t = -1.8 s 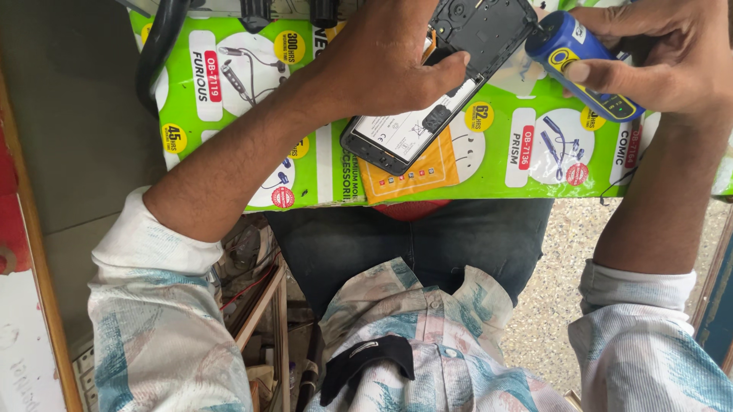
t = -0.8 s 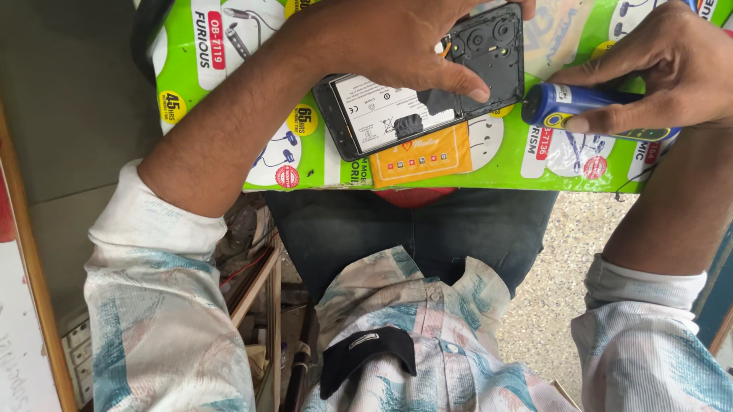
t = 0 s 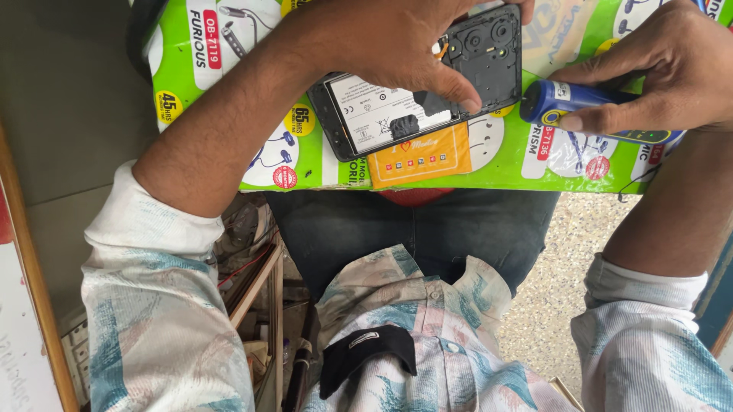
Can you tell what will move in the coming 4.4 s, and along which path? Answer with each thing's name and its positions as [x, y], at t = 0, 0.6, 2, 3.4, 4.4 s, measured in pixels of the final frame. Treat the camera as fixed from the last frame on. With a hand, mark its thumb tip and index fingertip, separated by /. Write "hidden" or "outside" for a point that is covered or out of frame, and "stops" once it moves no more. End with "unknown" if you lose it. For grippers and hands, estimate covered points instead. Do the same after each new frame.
black smartphone with exposed battery: [417, 88] hidden [416, 102] stops
blue electric screwdriver: [598, 112] [594, 112] [587, 117] [584, 124] [588, 120]
right hand: [578, 125]/[566, 85] [571, 126]/[561, 83] [563, 126]/[552, 89] [571, 143]/[550, 103] [571, 139]/[553, 104]

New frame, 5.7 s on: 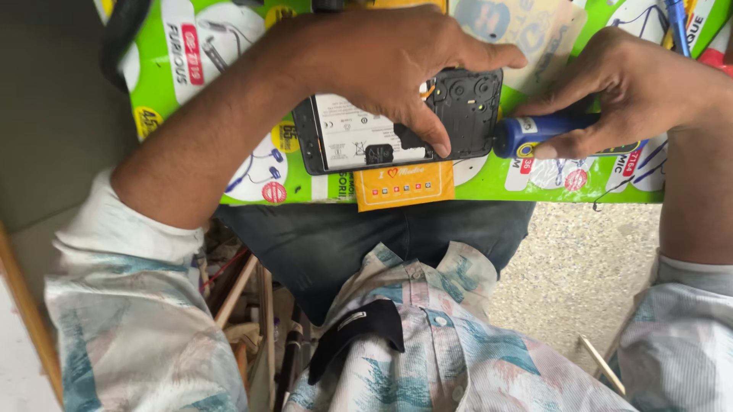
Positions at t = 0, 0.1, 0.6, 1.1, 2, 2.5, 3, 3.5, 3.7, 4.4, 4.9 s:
black smartphone with exposed battery: [397, 122] [412, 118] [445, 125] [458, 136] [456, 127] [444, 132] [438, 136] [435, 140] [430, 141] [429, 144] [425, 119]
blue electric screwdriver: [566, 135] [579, 126] [609, 135] [628, 145] [617, 138] [604, 141] [599, 142] [595, 146] [595, 145] [585, 147] [596, 121]
left hand: [435, 149]/[514, 45] [455, 148]/[537, 37] [489, 150]/[580, 55] [498, 160]/[586, 73] [498, 159]/[590, 55] [487, 163]/[576, 71] [478, 165]/[566, 75] [473, 172]/[561, 83] [466, 169]/[553, 80] [473, 175]/[564, 79] [473, 153]/[561, 41]
right hand: [559, 153]/[528, 121] [564, 148]/[537, 114] [593, 148]/[575, 116] [613, 158]/[589, 128] [598, 157]/[578, 118] [591, 161]/[565, 124] [585, 160]/[561, 126] [581, 161]/[558, 127] [579, 161]/[556, 126] [574, 159]/[549, 129] [587, 138]/[561, 102]

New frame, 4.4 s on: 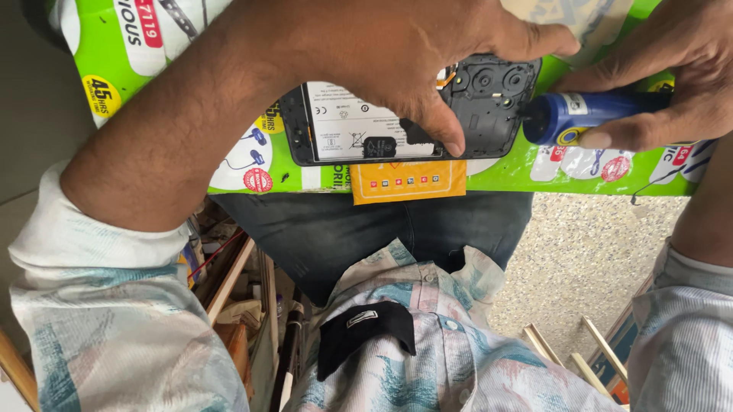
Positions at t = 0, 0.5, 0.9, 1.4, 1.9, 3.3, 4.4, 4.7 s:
black smartphone with exposed battery: [407, 113] [402, 81] [404, 82] [407, 79] [404, 77] [395, 70] stops
blue electric screwdriver: [605, 118] [622, 85] [616, 86] [619, 81] [619, 84] [636, 51] [633, 50] [635, 56]
left hand: [462, 153]/[587, 21] [462, 125]/outside [452, 122]/outside [451, 122]/outside [454, 119]/outside [438, 106]/outside [444, 103]/outside [443, 100]/outside
right hand: [589, 133]/[561, 95] [608, 107]/[578, 60] [594, 105]/[571, 60] [596, 89]/[571, 52] [600, 101]/[570, 58] [622, 55]/[592, 24] [614, 46]/[588, 13] [612, 65]/[588, 22]

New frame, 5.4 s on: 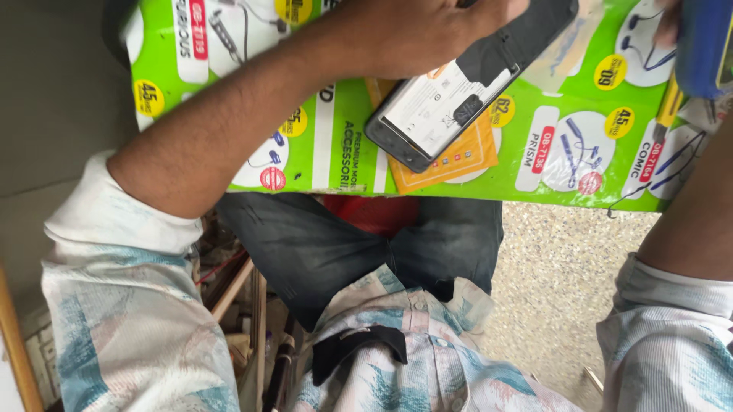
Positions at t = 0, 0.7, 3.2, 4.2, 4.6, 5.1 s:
black smartphone with exposed battery: [472, 73] [519, 65] [593, 108] [683, 109] [631, 163] [688, 186]
blue electric screwdriver: [706, 46] outside hidden hidden hidden hidden
left hand: [515, 14]/[496, 10] [558, 26]/outside outside unknown
right hand: [605, 103]/[587, 49] [658, 14]/outside [603, 128]/[597, 113] outside [732, 116]/outside outside

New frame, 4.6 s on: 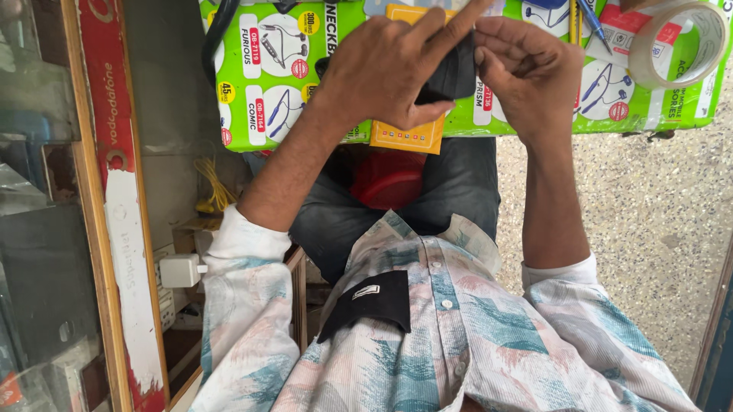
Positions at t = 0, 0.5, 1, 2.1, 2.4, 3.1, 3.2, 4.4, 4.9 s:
black smartphone with exposed battery: [441, 78] [455, 79] [434, 61] [440, 86] [445, 84] [437, 82] [446, 93] [440, 60] [450, 44]
thin phone housing frame: hidden hidden hidden hidden hidden hidden hidden [473, 40] [455, 41]
left hand: [445, 110]/outside [451, 109]/[490, 22] [432, 32]/[394, 25] [474, 82]/[407, 25] [480, 91]/[412, 17] [446, 112]/[451, 7] [446, 121]/[461, 16] [413, 23]/outside [402, 35]/outside
right hand: [480, 53]/[484, 28] [520, 56]/[515, 30] [496, 101]/[506, 82] [490, 65]/[509, 32] [495, 50]/[501, 25] [485, 48]/[492, 38] [483, 42]/[491, 33] [519, 92]/[526, 71] [451, 127]/[511, 57]

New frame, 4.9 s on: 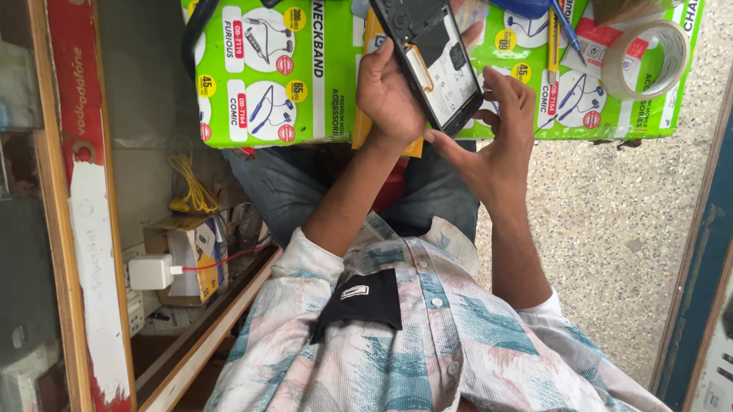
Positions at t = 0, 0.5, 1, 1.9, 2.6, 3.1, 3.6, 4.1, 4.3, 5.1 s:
black smartphone with exposed battery: [428, 55] [439, 56] [417, 48] [415, 46] [449, 98] [448, 106] [449, 94] [459, 81] [458, 82] [446, 90]
thin phone housing frame: [433, 53] [442, 52] [419, 46] [439, 36] [456, 98] [456, 108] [470, 110] [468, 76] [464, 80] [449, 84]
left hand: [381, 44]/[433, 7] [455, 78]/[465, 17] [441, 62]/[431, 3] [440, 51]/[433, 10] [420, 56]/[474, 69] [434, 61]/[477, 71] [440, 59]/[483, 60] [416, 24]/[487, 40] [414, 26]/[489, 41] [411, 26]/[478, 50]
right hand: [429, 136]/[487, 71] [434, 129]/[500, 64] [448, 101]/[492, 57] [465, 68]/[484, 61] [454, 64]/[504, 14] [468, 76]/[509, 40] [469, 69]/[511, 47] outside outside [477, 46]/[485, 36]

